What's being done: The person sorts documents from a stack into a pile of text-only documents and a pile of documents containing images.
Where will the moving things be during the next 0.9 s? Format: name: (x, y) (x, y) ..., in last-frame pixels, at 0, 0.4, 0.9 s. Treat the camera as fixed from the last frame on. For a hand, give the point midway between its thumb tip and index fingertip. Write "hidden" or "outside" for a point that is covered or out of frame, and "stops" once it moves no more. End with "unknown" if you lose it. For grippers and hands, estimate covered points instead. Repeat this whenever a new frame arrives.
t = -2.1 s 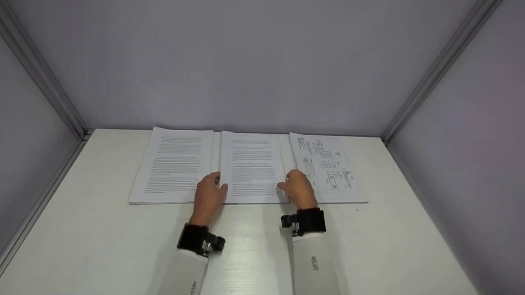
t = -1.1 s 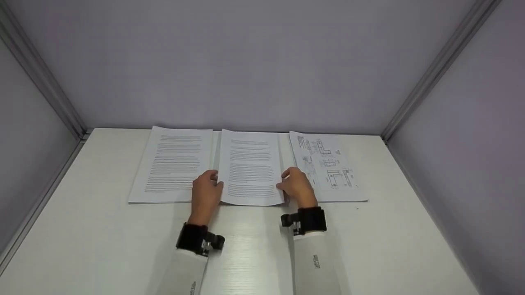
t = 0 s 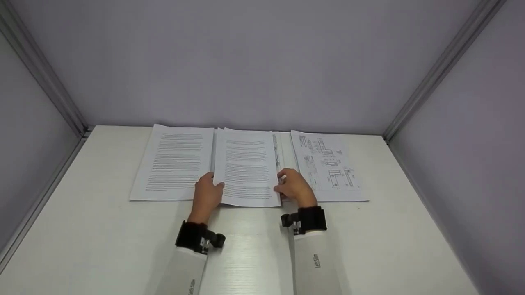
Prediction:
text-only document: (246, 167) (245, 166) (236, 158)
left hand: (220, 177) (219, 176) (209, 171)

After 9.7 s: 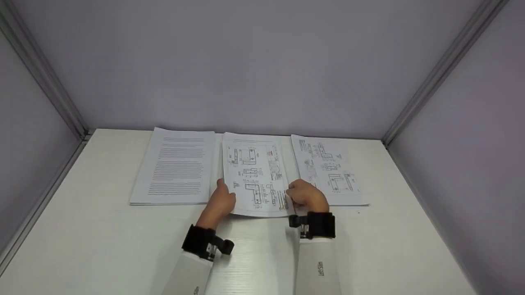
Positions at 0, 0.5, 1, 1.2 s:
technical drawing document with red stamp: (256, 177) (255, 169) (257, 154) (256, 153)
left hand: (227, 184) (226, 177) (227, 166) (226, 165)
right hand: (289, 191) (287, 186) (286, 179) (286, 179)

